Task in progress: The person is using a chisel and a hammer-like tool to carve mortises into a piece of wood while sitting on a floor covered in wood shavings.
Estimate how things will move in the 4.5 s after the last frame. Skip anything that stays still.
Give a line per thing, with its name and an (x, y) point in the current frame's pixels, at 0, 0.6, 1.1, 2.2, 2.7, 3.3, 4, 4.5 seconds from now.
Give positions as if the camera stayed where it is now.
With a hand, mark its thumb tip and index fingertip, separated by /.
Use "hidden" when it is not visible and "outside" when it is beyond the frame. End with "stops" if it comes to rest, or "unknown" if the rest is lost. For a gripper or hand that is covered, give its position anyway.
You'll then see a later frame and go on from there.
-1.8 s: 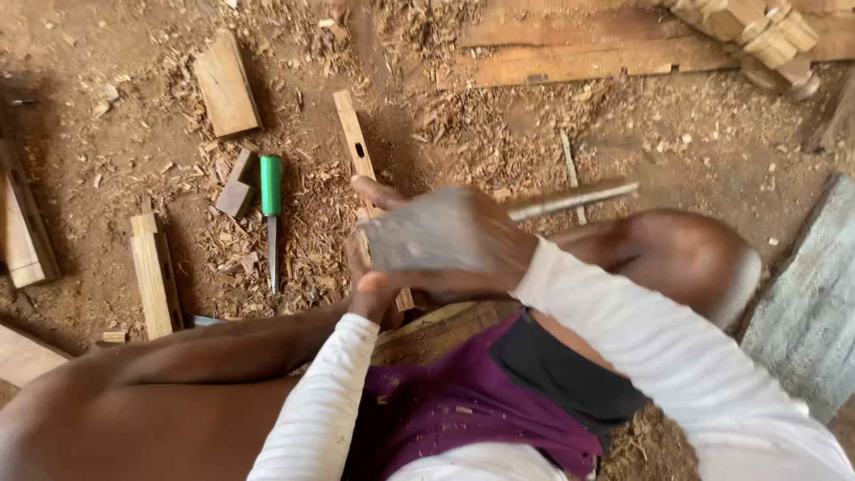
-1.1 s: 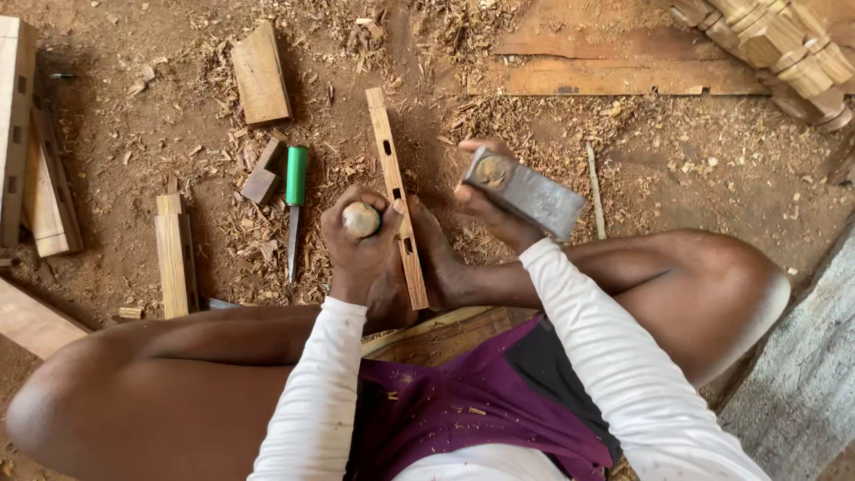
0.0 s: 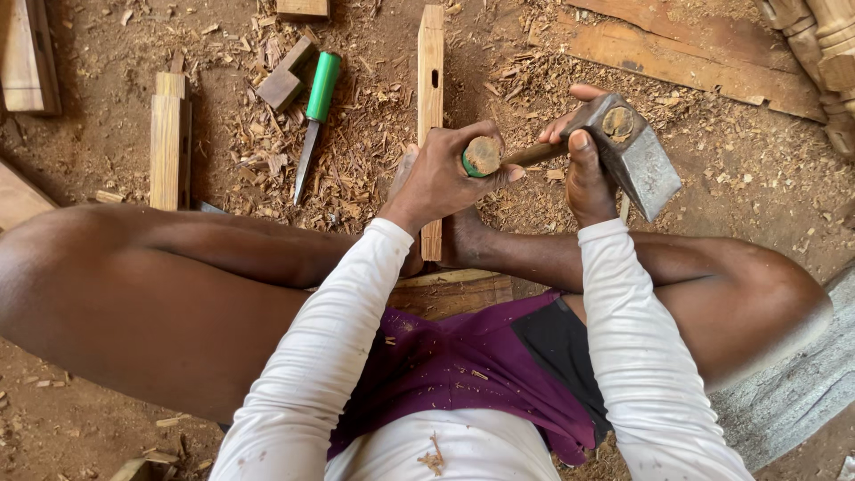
steel adze-like hammer: (628, 150) (626, 183) (526, 185) (593, 142) (590, 137) (643, 129) (557, 182) (611, 172)
dark green-handled chisel: (478, 159) (482, 163) hidden (458, 145) (463, 143) (461, 144) (460, 182) (469, 169)
left hand: (519, 183)/(496, 134) (503, 179)/(503, 147) (483, 203)/(485, 156) (496, 152)/(482, 138) (498, 152)/(485, 138) (473, 173)/(479, 124) (487, 188)/(490, 155) (502, 178)/(496, 166)
right hand: (575, 137)/(578, 91) (533, 188)/(538, 102) (470, 211)/(476, 160) (531, 139)/(539, 89) (526, 132)/(541, 74) (485, 179)/(493, 77) (475, 208)/(482, 132) (552, 162)/(565, 111)

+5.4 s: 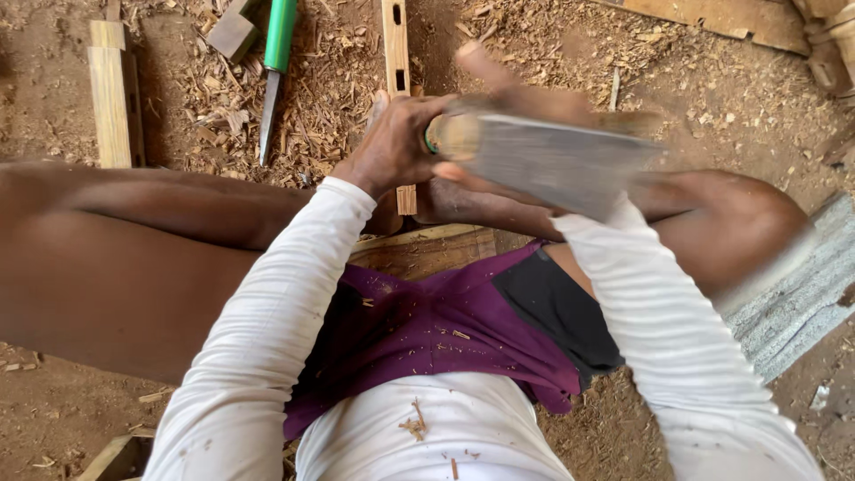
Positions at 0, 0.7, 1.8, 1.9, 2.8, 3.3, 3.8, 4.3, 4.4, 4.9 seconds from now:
steel adze-like hammer: (548, 158) (553, 123) (584, 107) (585, 106) (569, 65) (493, 112) (575, 115) (576, 124) (582, 116) (552, 121)
dark green-handled chisel: (433, 136) (430, 162) (385, 107) (385, 105) (406, 105) (390, 76) (370, 41) outside stops
bright green-handled narrow chisel: (275, 71) (275, 71) (275, 71) (275, 71) (275, 71) (275, 71) (275, 71) (275, 71) (294, 86) outside
left hand: (463, 158)/(464, 115) (459, 174)/(455, 153) (427, 110)/(406, 114) (427, 109)/(405, 112) (443, 122)/(430, 99) (459, 164)/(438, 111) (398, 61)/(387, 56) (296, 18)/(269, 23) (291, 72)/(268, 73) (295, 57)/(265, 34)
right hand: (451, 170)/(480, 53) (456, 145)/(478, 61) (525, 90)/(537, 46) (524, 90)/(536, 46) (429, 135)/(446, 16) (428, 174)/(429, 96) (506, 103)/(522, 65) (514, 103)/(525, 65) (521, 97)/(531, 58) (492, 121)/(489, 104)

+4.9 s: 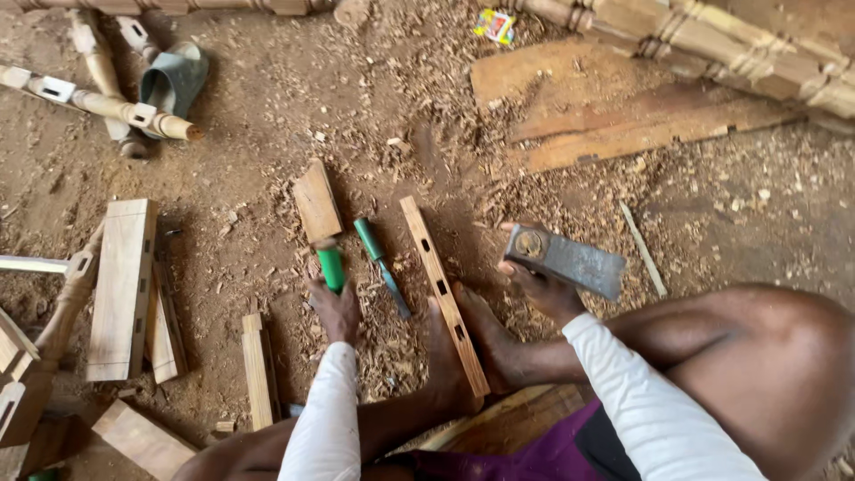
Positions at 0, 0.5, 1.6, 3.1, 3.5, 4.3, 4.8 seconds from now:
steel adze-like hammer: (564, 259) (560, 272) (563, 274) (499, 323) (510, 315) (542, 278) (535, 285)
bright green-handled narrow chisel: (330, 267) (415, 304) (412, 341) hidden (425, 325) (394, 306) (397, 314)
left hand: (350, 284)/(327, 278) (433, 292)/(426, 289) (421, 303)/(417, 311) (466, 329)/(447, 309) (438, 312)/(438, 302) (446, 311)/(405, 290) (445, 311)/(427, 312)
right hand: (510, 277)/(501, 266) (500, 278)/(507, 244) (499, 282)/(510, 241) (446, 395)/(437, 346) (453, 363)/(442, 314) (482, 293)/(488, 241) (475, 301)/(481, 247)

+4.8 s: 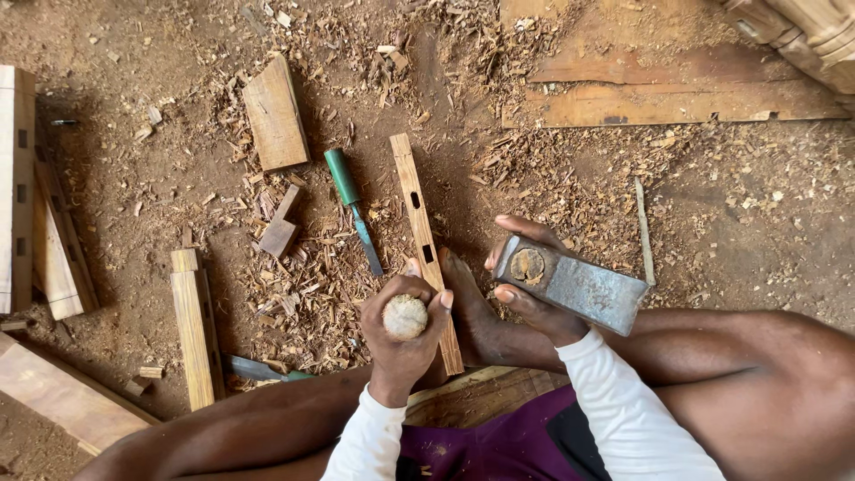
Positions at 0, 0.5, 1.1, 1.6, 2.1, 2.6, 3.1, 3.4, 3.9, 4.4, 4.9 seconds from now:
steel adze-like hammer: (569, 283) (601, 345) (568, 479) (514, 335) (591, 243) (532, 300) (638, 250) hidden hidden hidden hidden
bright green-handled narrow chisel: (406, 318) (428, 313) hidden hidden (418, 320) (427, 383) (372, 329) (331, 237) (357, 321) (359, 368) (362, 437)
left hand: (448, 293)/(426, 294) (466, 297)/(454, 298) (426, 306)/(458, 297) (462, 298)/(463, 276) (456, 286)/(440, 289) (446, 381)/(429, 360) (375, 331)/(360, 316) (327, 242)/(331, 238) (337, 308)/(326, 292) (467, 358)/(438, 292) (276, 323)/(298, 232)
right hand: (494, 293)/(503, 220) (496, 372)/(506, 254) outside/(396, 410) (445, 393)/(440, 353) (527, 237)/(525, 218) (479, 315)/(480, 302) (410, 376)/(417, 359) (391, 400)/(397, 382) (364, 387)/(368, 368) (466, 383)/(466, 363) (555, 420)/(556, 411)

